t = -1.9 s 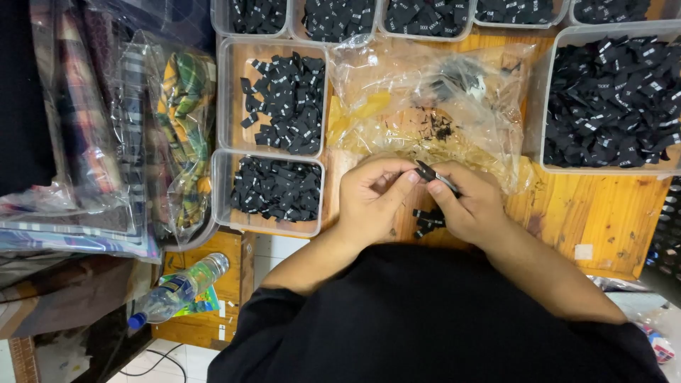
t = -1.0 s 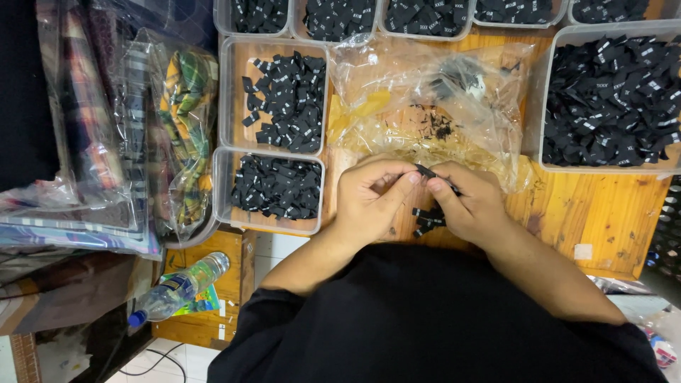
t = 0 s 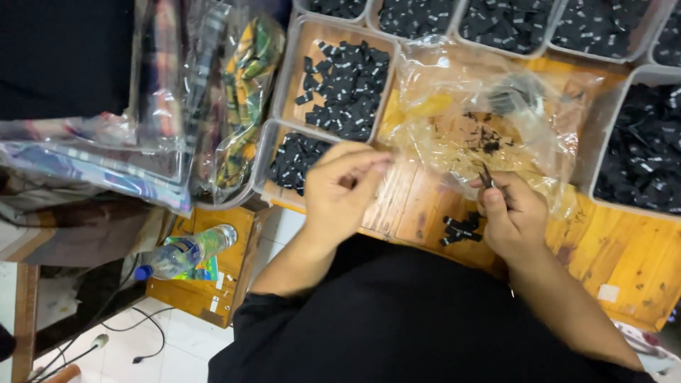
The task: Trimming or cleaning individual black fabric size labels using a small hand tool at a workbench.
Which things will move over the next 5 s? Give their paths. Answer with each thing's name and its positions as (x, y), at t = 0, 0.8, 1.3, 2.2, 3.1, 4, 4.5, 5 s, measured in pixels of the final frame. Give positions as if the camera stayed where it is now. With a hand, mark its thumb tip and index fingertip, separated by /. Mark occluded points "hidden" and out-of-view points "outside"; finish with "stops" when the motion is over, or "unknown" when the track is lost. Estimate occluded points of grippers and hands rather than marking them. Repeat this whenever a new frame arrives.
small metal thread snips: (487, 180) (489, 177) (501, 176) (500, 179) (514, 182) (529, 186) (536, 178) (537, 183)
small pile of black size labels: (462, 229) (462, 229) (462, 229) (476, 227) (467, 224) (477, 207) (466, 211) (461, 209)
left hand: (388, 167)/(392, 156) (347, 169)/(334, 137) (456, 219)/(464, 214) (467, 243)/(473, 241) (452, 232)/(458, 216) (465, 244)/(490, 230) (471, 244)/(491, 220) (467, 254)/(475, 241)
right hand: (493, 182)/(475, 182) (497, 184)/(478, 179) (506, 182)/(493, 172) (511, 187)/(493, 177) (521, 189)/(500, 178) (544, 195)/(513, 179) (550, 190)/(523, 174) (549, 194)/(522, 180)

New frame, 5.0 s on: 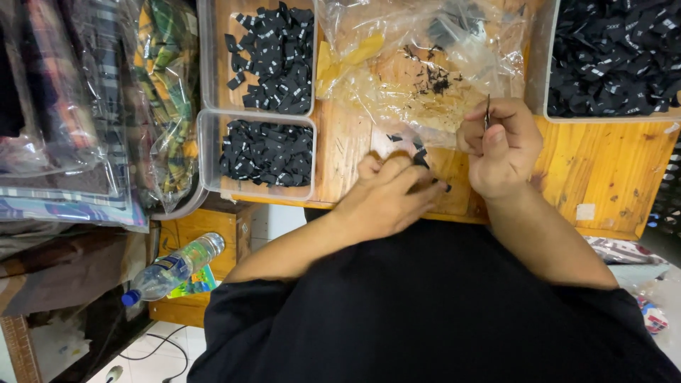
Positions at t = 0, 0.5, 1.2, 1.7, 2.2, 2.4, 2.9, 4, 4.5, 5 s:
small metal thread snips: (487, 115) (482, 121) (484, 122) (485, 125) (481, 124) (482, 124) (483, 125) (482, 127) (481, 129) (486, 133)
left hand: (435, 206)/(440, 191) (426, 199)/(430, 168) (419, 172)/(423, 151) (412, 170)/(409, 160) (410, 172)/(417, 163) (408, 173)/(419, 163) (407, 163)/(408, 156) (410, 166)/(413, 162) (410, 119)/(411, 122) (426, 135)/(423, 131)
right hand: (500, 123)/(474, 116) (496, 131)/(471, 122) (494, 134)/(476, 123) (496, 133)/(471, 125) (492, 133)/(467, 125) (492, 134)/(470, 126) (492, 131)/(468, 125) (493, 134)/(468, 126) (491, 137)/(466, 126) (496, 140)/(471, 131)

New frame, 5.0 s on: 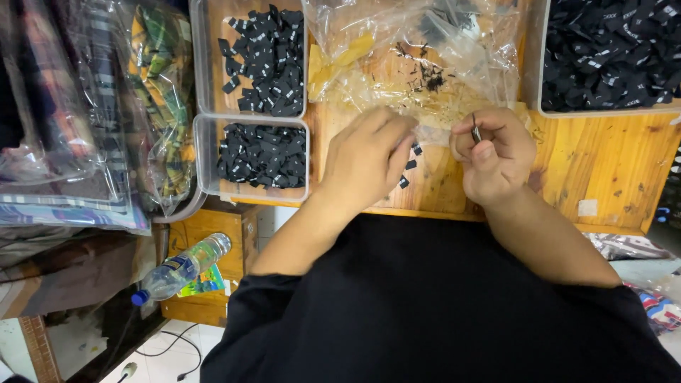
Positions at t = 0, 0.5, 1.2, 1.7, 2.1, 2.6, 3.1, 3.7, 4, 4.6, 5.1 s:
small metal thread snips: (476, 130) (476, 132) (458, 140) (457, 124) (457, 120) (462, 113) (462, 115) (462, 113) (433, 110) (434, 115) (434, 120)
black fabric size label: hidden hidden (402, 138) (431, 120) (432, 118) (436, 111) (435, 110) (432, 105) (413, 95) (408, 96) (410, 100)
left hand: (414, 133)/(412, 130) (405, 164)/(402, 161) (394, 126)/(398, 119) (406, 100)/(410, 94) (420, 95)/(425, 77) (424, 107)/(430, 96) (423, 109)/(424, 98) (423, 105)/(426, 95) (404, 97)/(410, 89) (404, 97)/(409, 90) (406, 102)/(410, 94)
right hand: (485, 137)/(461, 128) (484, 139)/(460, 130) (429, 145)/(438, 124) (438, 123)/(440, 117) (440, 120)/(439, 115) (441, 111)/(446, 108) (443, 112)/(445, 106) (442, 108)/(441, 102) (439, 106)/(431, 96) (434, 117)/(434, 104) (431, 122)/(438, 112)

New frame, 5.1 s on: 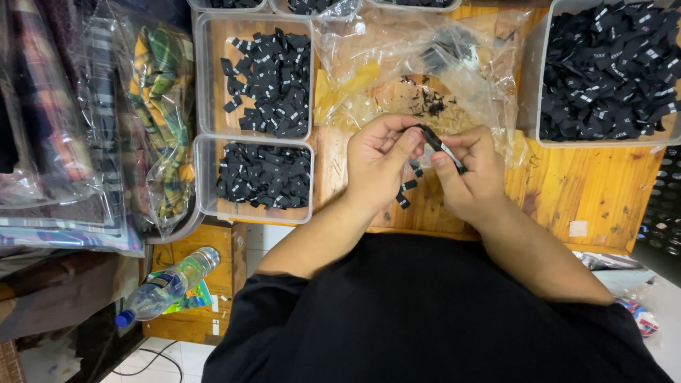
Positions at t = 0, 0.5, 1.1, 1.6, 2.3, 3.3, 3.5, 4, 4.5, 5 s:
small metal thread snips: (442, 147) (442, 146) (443, 142) (441, 145) (439, 144) (447, 139) (451, 152) (459, 145) (466, 142) (468, 138)
black fabric size label: (419, 128) (420, 128) (420, 127) (418, 127) (418, 128) (422, 129) (429, 131) (437, 135) (430, 134) (424, 128)
left hand: (416, 130)/(419, 122) (417, 133)/(420, 123) (417, 132)/(420, 123) (416, 132)/(417, 123) (417, 132)/(419, 124) (426, 132)/(424, 120) (431, 133)/(433, 122) (428, 132)/(436, 124) (431, 138)/(432, 125) (423, 133)/(421, 124)
right hand: (439, 149)/(445, 140) (440, 149)/(446, 143) (446, 147)/(448, 143) (440, 150)/(445, 142) (443, 146)/(446, 141) (444, 143)/(453, 133) (431, 154)/(444, 131) (441, 135)/(444, 124) (447, 139)/(448, 135) (447, 140)/(449, 128)

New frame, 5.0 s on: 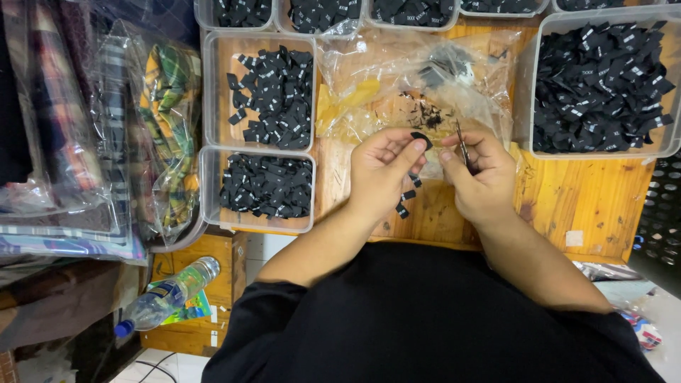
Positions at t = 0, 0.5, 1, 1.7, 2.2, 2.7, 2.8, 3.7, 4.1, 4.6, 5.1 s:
small metal thread snips: (464, 149) (467, 150) (463, 152) (463, 151) (465, 153) (436, 148) (434, 149) (437, 157) stops
black fabric size label: (421, 139) (423, 144) (432, 151) (435, 151) (436, 151) (415, 139) (412, 138) (416, 142) stops
left hand: (420, 144)/(419, 136) (424, 145)/(433, 146) (430, 150)/(436, 153) (434, 150)/(439, 155) (435, 154)/(438, 142) (412, 142)/(417, 137) (409, 141)/(414, 135) (414, 146)/(417, 139) stops
right hand: (444, 151)/(445, 140) (448, 146)/(451, 136) (444, 148)/(444, 139) (447, 148)/(447, 143) (447, 150)/(448, 147) (443, 153)/(427, 152) (441, 153)/(426, 152) (432, 156)/(423, 158) stops

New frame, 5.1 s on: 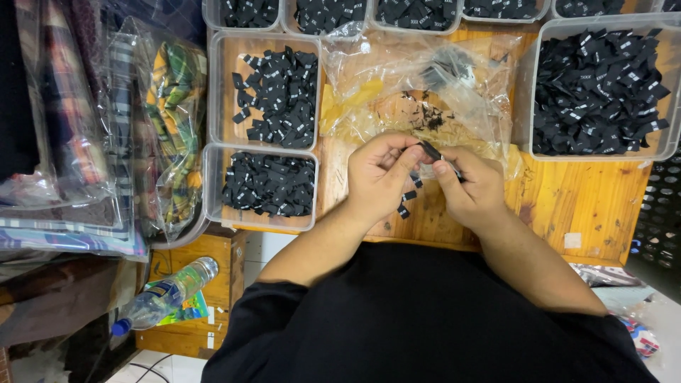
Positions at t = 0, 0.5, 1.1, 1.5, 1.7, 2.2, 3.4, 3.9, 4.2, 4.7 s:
small metal thread snips: (439, 157) (441, 159) (445, 148) (452, 149) (451, 153) (449, 156) (451, 163) (446, 161) (445, 161) (435, 176)
left hand: (419, 146)/(420, 139) (421, 149)/(421, 144) (398, 138)/(417, 126) (404, 149)/(417, 130) (405, 168)/(411, 159) (285, 170)/(288, 155) (383, 197)/(391, 176) (381, 221)/(383, 166) (381, 213)/(383, 173) (384, 203)/(388, 186)
right hand: (435, 153)/(426, 158) (437, 155)/(428, 160) (448, 151)/(435, 151) (457, 153)/(441, 150) (455, 157)/(439, 153) (452, 162)/(437, 158) (450, 166)/(437, 161) (447, 164)/(434, 158) (445, 166)/(434, 159) (411, 177)/(419, 162)

